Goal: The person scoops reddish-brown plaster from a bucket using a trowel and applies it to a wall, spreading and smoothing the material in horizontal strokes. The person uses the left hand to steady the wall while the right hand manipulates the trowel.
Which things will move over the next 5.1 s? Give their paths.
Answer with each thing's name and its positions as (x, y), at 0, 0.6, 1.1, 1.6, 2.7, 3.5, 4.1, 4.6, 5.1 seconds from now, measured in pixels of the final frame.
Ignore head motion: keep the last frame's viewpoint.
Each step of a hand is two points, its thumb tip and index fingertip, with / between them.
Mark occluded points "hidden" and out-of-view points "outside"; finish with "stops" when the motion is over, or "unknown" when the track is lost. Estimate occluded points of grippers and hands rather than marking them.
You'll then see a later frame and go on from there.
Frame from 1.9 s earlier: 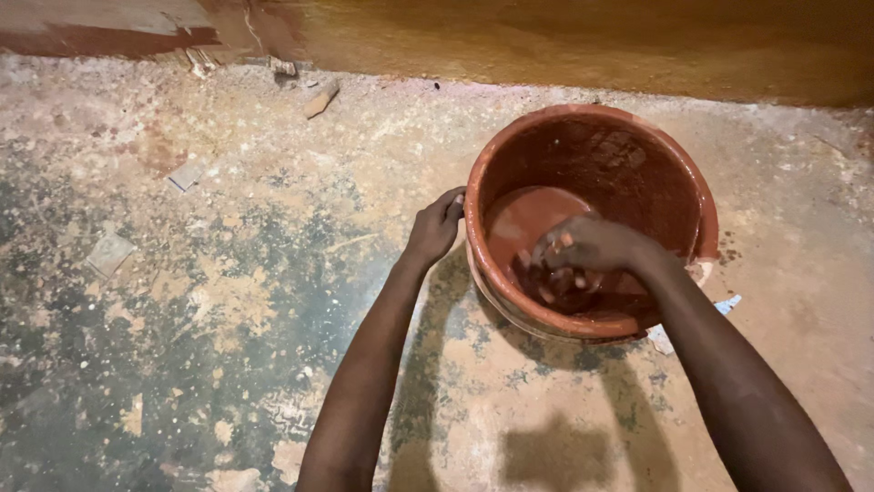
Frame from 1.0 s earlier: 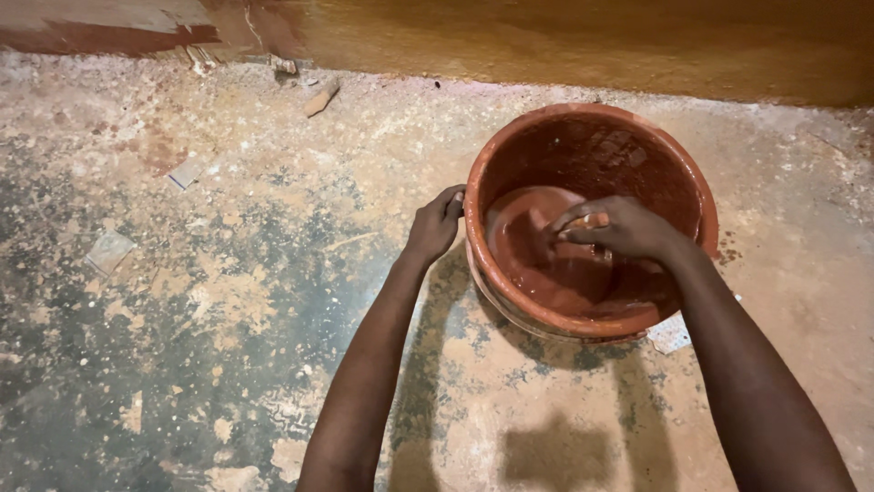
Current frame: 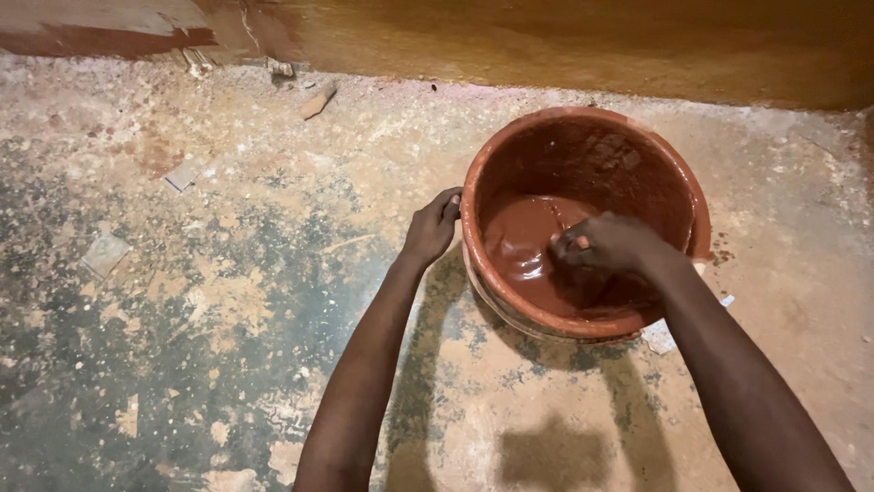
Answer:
paint-covered brush with orange handle: (571, 262) (580, 267) (568, 234) (625, 342) (574, 371) outside hidden hidden hidden
left hand: (456, 199)/(463, 191) (456, 205)/(461, 191) (454, 160)/(460, 140) (509, 275)/(503, 230) (538, 355)/(493, 301) unknown
right hand: (566, 260)/(560, 250) (572, 261)/(574, 251) (620, 235)/(603, 232) (670, 370)/(654, 355) (626, 447)/(595, 412) unknown

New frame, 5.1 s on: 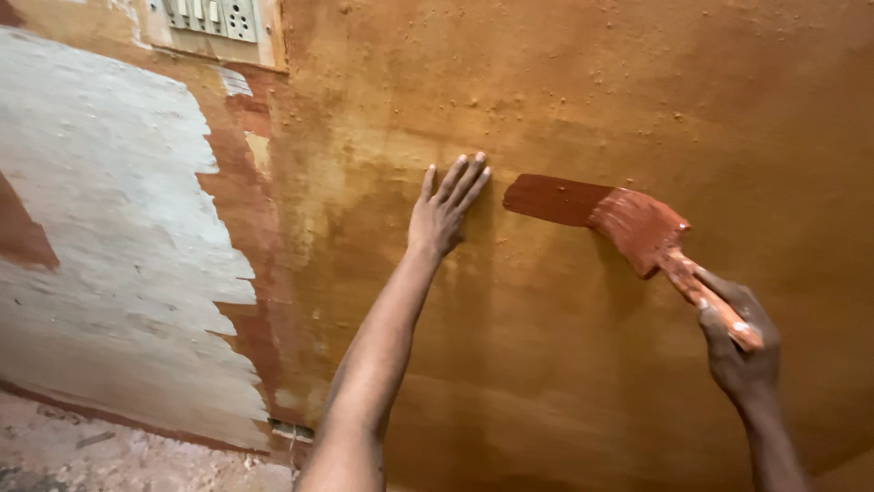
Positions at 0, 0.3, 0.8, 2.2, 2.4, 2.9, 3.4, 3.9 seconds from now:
paint-covered brush with orange handle: (669, 258) (682, 266) (610, 267) (660, 280) (597, 275) (483, 280) (601, 275) (671, 290)
left hand: (452, 224)/(487, 168) (460, 250)/(487, 170) (475, 258)/(506, 175) (458, 256)/(484, 173) (459, 255)/(485, 172) (459, 254)/(485, 173) (454, 253)/(480, 171) (452, 255)/(479, 172)
right hand: (701, 302)/(700, 272) (703, 307)/(716, 283) (605, 303)/(618, 279) (648, 313)/(662, 298) (586, 307)/(596, 287) (483, 310)/(483, 286) (603, 310)/(608, 286) (661, 321)/(674, 303)

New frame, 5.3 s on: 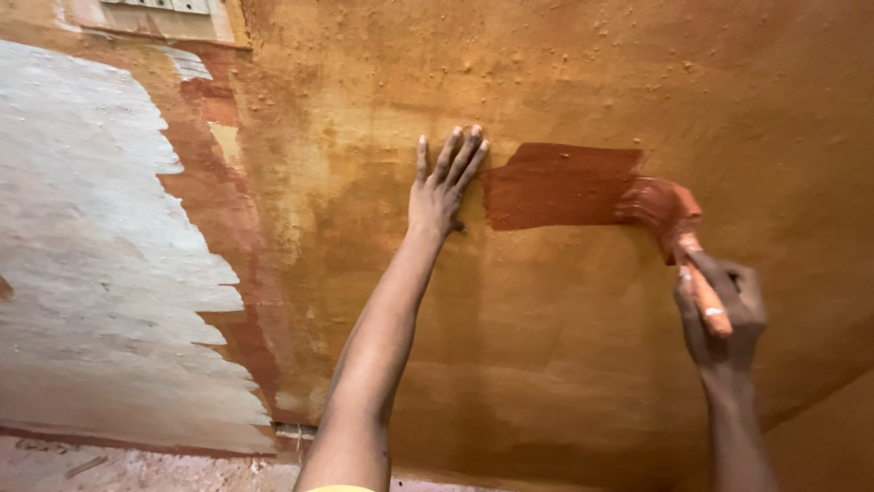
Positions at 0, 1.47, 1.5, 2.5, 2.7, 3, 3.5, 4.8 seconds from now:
paint-covered brush with orange handle: (684, 243) (431, 181) (431, 181) (568, 213) (502, 201) (410, 191) (467, 197) (406, 228)
left hand: (459, 234)/(484, 144) (370, 169)/(400, 111) (373, 175)/(400, 112) (370, 180)/(395, 118) (371, 180)/(397, 120) (375, 162)/(398, 116) (377, 165)/(400, 120) (363, 169)/(404, 123)
right hand: (684, 277)/(695, 257) (434, 212)/(437, 182) (437, 211)/(441, 183) (562, 241)/(570, 220) (499, 227)/(506, 206) (412, 217)/(413, 191) (471, 227)/(475, 201) (404, 257)/(404, 230)

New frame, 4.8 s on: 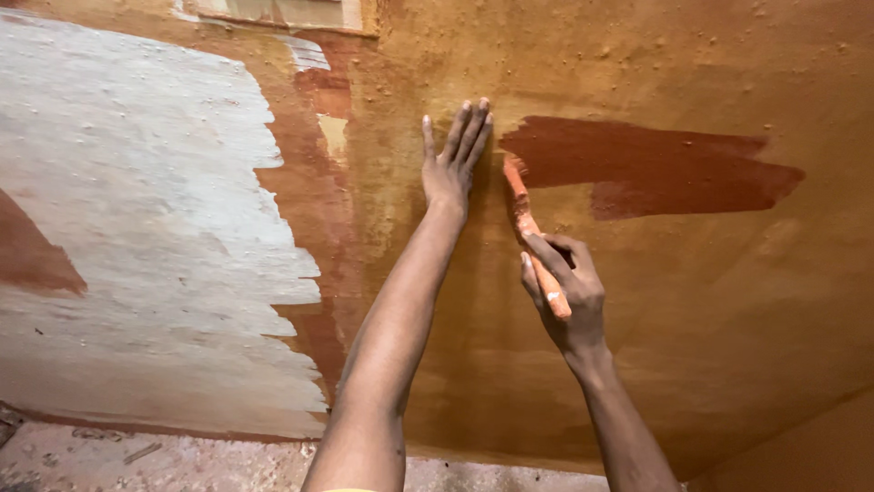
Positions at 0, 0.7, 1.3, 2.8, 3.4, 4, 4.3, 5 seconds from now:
paint-covered brush with orange handle: (529, 230) (706, 241) (637, 244) (820, 251) outside outside (845, 292) (793, 326)
left hand: (441, 163)/(488, 114) (443, 176)/(491, 120) (470, 211)/(491, 135) (597, 233)/(642, 157) (664, 222)/(726, 189) (642, 255)/(693, 227) (641, 265)/(687, 237) (617, 284)/(657, 256)
right hand: (525, 259)/(530, 232) (704, 267)/(718, 247) (629, 272)/(639, 250) (824, 278)/(838, 261) outside outside (846, 319)/(862, 300) (794, 353)/(806, 333)

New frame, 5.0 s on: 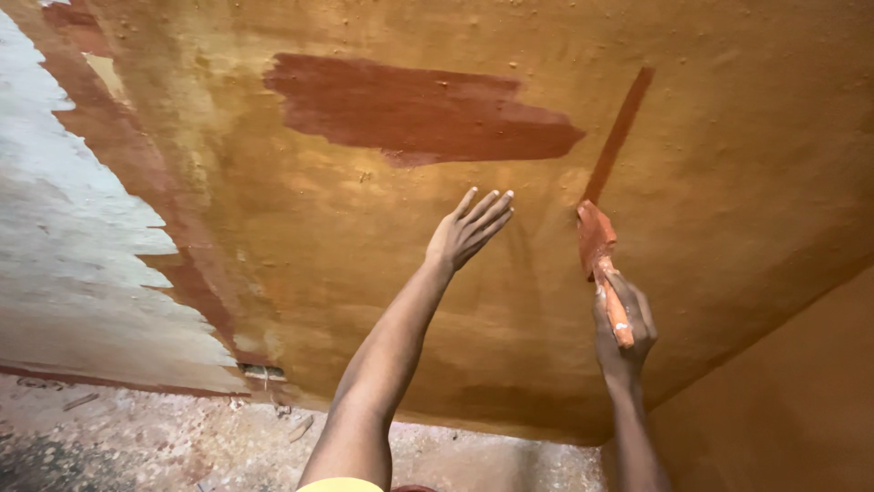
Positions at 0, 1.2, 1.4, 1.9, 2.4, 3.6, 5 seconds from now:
paint-covered brush with orange handle: (602, 267) (577, 273) (551, 266) (472, 246) (384, 221) (324, 59) (698, 125)
left hand: (480, 236)/(513, 208) (415, 208)/(454, 182) (405, 202)/(441, 178) (356, 187)/(391, 159) (317, 173)/(338, 124) (337, 133)/(296, 39) (462, 157)/(469, 69)
right hand: (602, 293)/(610, 273) (595, 289)/(590, 277) (565, 280)/(562, 267) (482, 262)/(487, 247) (393, 239)/(401, 220) (332, 71)/(335, 49) (730, 139)/(731, 123)

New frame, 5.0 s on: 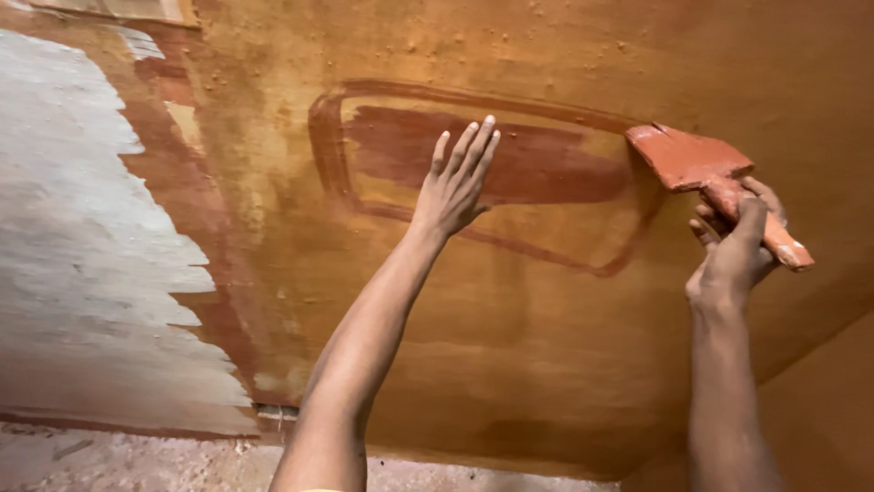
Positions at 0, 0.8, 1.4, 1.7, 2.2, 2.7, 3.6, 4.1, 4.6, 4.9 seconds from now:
paint-covered brush with orange handle: (718, 184) (668, 212) (625, 227) (717, 214) (586, 261) (646, 242) (554, 288) (670, 256) (615, 270) (560, 296)
left hand: (486, 209)/(494, 133) (482, 212)/(500, 143) (485, 213)/(503, 146) (486, 213)/(506, 148) (497, 217)/(526, 161) (497, 230)/(524, 159) (511, 240)/(515, 161) (509, 240)/(510, 159) (502, 244)/(506, 158) (500, 245)/(504, 158)
right hand: (751, 199)/(750, 183) (660, 238)/(662, 223) (627, 263)/(621, 242) (703, 249)/(706, 231) (587, 296)/(580, 273) (644, 277)/(640, 255) (561, 323)/(554, 301) (663, 289)/(663, 268) (612, 302)/(608, 282) (561, 330)/(556, 308)

